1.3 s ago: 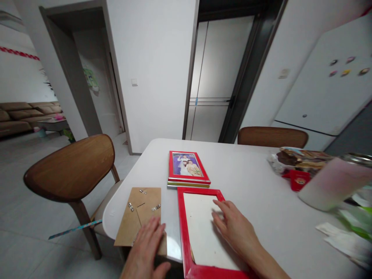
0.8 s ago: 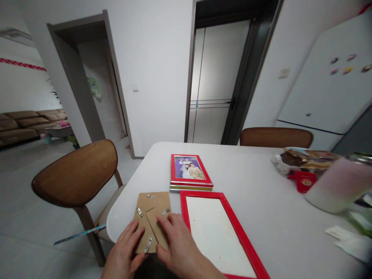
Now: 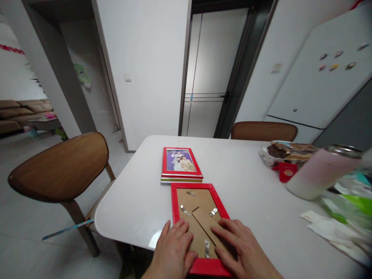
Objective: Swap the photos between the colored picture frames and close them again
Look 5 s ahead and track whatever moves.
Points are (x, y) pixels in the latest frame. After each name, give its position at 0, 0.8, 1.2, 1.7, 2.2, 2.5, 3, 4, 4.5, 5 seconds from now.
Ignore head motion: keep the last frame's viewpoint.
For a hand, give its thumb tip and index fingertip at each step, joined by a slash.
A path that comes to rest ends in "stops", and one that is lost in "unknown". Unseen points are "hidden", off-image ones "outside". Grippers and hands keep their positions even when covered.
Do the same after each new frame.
red picture frame: (201, 222) (201, 222) (201, 222) (201, 222) (201, 222) (201, 222) (201, 222) (204, 227) (236, 203) (264, 204)
left hand: (196, 256)/(196, 238) outside/(194, 241) outside/(192, 249) outside/(191, 254) outside/(190, 253) outside/(189, 252) outside/(190, 253) outside/(221, 242) (231, 248)/(226, 210) (247, 226)/(241, 206)
right hand: (219, 247)/(210, 230) (220, 228)/(213, 216) (216, 271)/(200, 252) (204, 250)/(198, 253) (210, 253)/(194, 244) (190, 219)/(181, 213) (188, 222)/(179, 221) (216, 197)/(214, 193) (230, 219)/(212, 209) (277, 201)/(273, 191)

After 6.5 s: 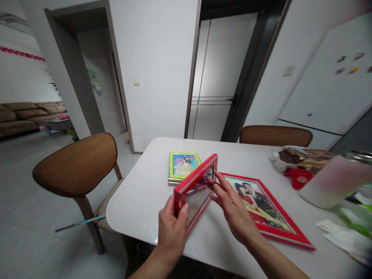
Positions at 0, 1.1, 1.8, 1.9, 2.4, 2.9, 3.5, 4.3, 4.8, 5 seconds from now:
red picture frame: (196, 194) (191, 224) (191, 224) (191, 224) (191, 224) (191, 224) (191, 224) (199, 225) (199, 221) (197, 221)
brown backing board with stand: hidden (191, 221) (191, 221) (191, 221) (191, 221) (191, 221) (190, 215) (145, 212) (141, 210) (141, 210)
purple wedding photo with cream backing sheet: (197, 197) hidden hidden hidden hidden hidden hidden (198, 222) (183, 204) (161, 210)
left hand: (186, 205)/(185, 192) (185, 245)/(188, 223) outside/(185, 238) outside/(185, 238) outside/(184, 238) outside/(185, 241) (180, 231)/(173, 203) (139, 209)/(136, 192) (189, 234)/(194, 208) (149, 223)/(148, 202)
right hand: (215, 185)/(213, 172) (209, 214)/(203, 214) (175, 212)/(173, 215) (173, 208)/(173, 213) (186, 196)/(183, 192) (193, 249)/(189, 252) (195, 222)/(188, 209) (218, 214)/(217, 197) (213, 206)/(215, 189) (218, 210)/(217, 195)

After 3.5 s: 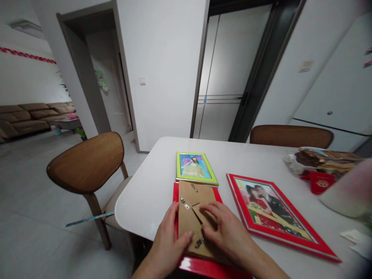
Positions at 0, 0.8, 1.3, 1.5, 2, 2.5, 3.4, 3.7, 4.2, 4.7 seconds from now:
red picture frame: (203, 231) (209, 228) (210, 225) (207, 224) (210, 226) stops
brown backing board with stand: (200, 217) (153, 212) (150, 210) (150, 210) (150, 210) (150, 210) (150, 210) (150, 210) (150, 210) (155, 211)
purple wedding photo with cream backing sheet: hidden (208, 225) (194, 206) (171, 211) (173, 217) (173, 217) (218, 225) (212, 224) (210, 224) (213, 226)
left hand: (190, 233)/(182, 204) (147, 209)/(144, 192) (201, 238)/(206, 210) (158, 223)/(157, 203) (152, 233)/(154, 215) (182, 255)/(186, 221) (194, 242)/(194, 218) (200, 257)/(204, 231) (143, 241)/(148, 214) (144, 238)/(146, 219)
right hand: (206, 225)/(197, 211) (230, 218)/(228, 200) (225, 210)/(226, 191) (229, 214)/(228, 198) (228, 220)/(226, 212) (189, 211)/(188, 199) (230, 211)/(224, 195) (224, 209)/(218, 196) (196, 218)/(192, 205) (165, 233)/(161, 207)

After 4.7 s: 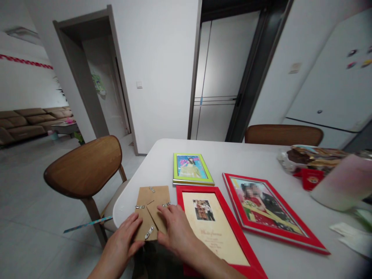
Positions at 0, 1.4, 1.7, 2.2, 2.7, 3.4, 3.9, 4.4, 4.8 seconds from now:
brown backing board with stand: (153, 212) (206, 222) stops
left hand: (142, 240)/(144, 220) outside/(203, 240) outside/(201, 245) outside/(198, 249) outside/(195, 251) outside/(195, 253) outside/(195, 256) stops
right hand: (162, 233)/(158, 208) (229, 218)/(222, 216) (225, 236)/(214, 227) (215, 254)/(201, 246) (192, 221)/(184, 217) (189, 222)/(186, 222) (188, 212)/(186, 216) (187, 213)/(185, 220) (198, 193)/(199, 197)

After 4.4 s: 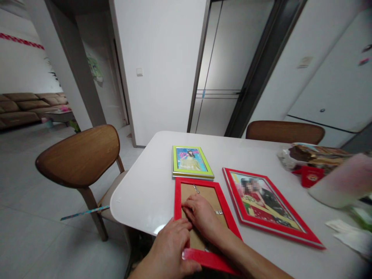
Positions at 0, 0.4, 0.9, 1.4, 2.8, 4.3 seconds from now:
red picture frame: (205, 218) (205, 218) (204, 217) (220, 205) (266, 195) (268, 197)
brown backing board with stand: (204, 215) (204, 215) (204, 215) (199, 191) hidden hidden
purple wedding photo with cream backing sheet: hidden hidden hidden (229, 203) (266, 194) (266, 195)
lime green picture frame: (191, 160) (191, 160) (191, 160) (191, 160) (191, 160) (206, 220)
left hand: (200, 276)/(193, 249) (198, 275)/(193, 247) (209, 274)/(203, 246) (236, 231)/(213, 207) (219, 197)/(217, 178) (182, 221)/(181, 200)
right hand: (186, 206)/(183, 212) (198, 186)/(198, 190) (215, 186)/(211, 184) (233, 208)/(227, 195) (278, 186)/(276, 178) (181, 261)/(172, 245)

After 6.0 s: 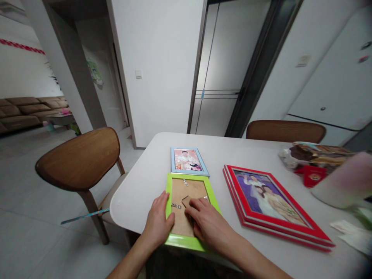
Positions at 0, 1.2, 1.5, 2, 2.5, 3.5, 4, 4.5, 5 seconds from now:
lime green picture frame: (193, 208) (195, 210) (195, 209) (195, 209) (200, 216) (201, 212) stops
light brown backing board with stand: (192, 206) (192, 206) (192, 206) (194, 207) (189, 201) (142, 208) (138, 207) stops
blue photo of woman in yellow dress: hidden hidden hidden hidden hidden (196, 209) (168, 198) (163, 206) (163, 206)
left hand: (170, 214)/(170, 194) (172, 213)/(170, 193) (172, 213)/(170, 193) (172, 213)/(170, 193) (176, 202)/(175, 195) (158, 208)/(154, 191) (161, 207)/(158, 188) (145, 219)/(144, 201) (155, 244)/(171, 214)
right hand: (196, 221)/(187, 216) (188, 183)/(185, 183) (187, 185)/(183, 183) (196, 213)/(195, 200) (199, 213)/(193, 200) (220, 206)/(221, 187) (217, 206)/(219, 188) (217, 209)/(214, 196) (209, 213)/(205, 199)

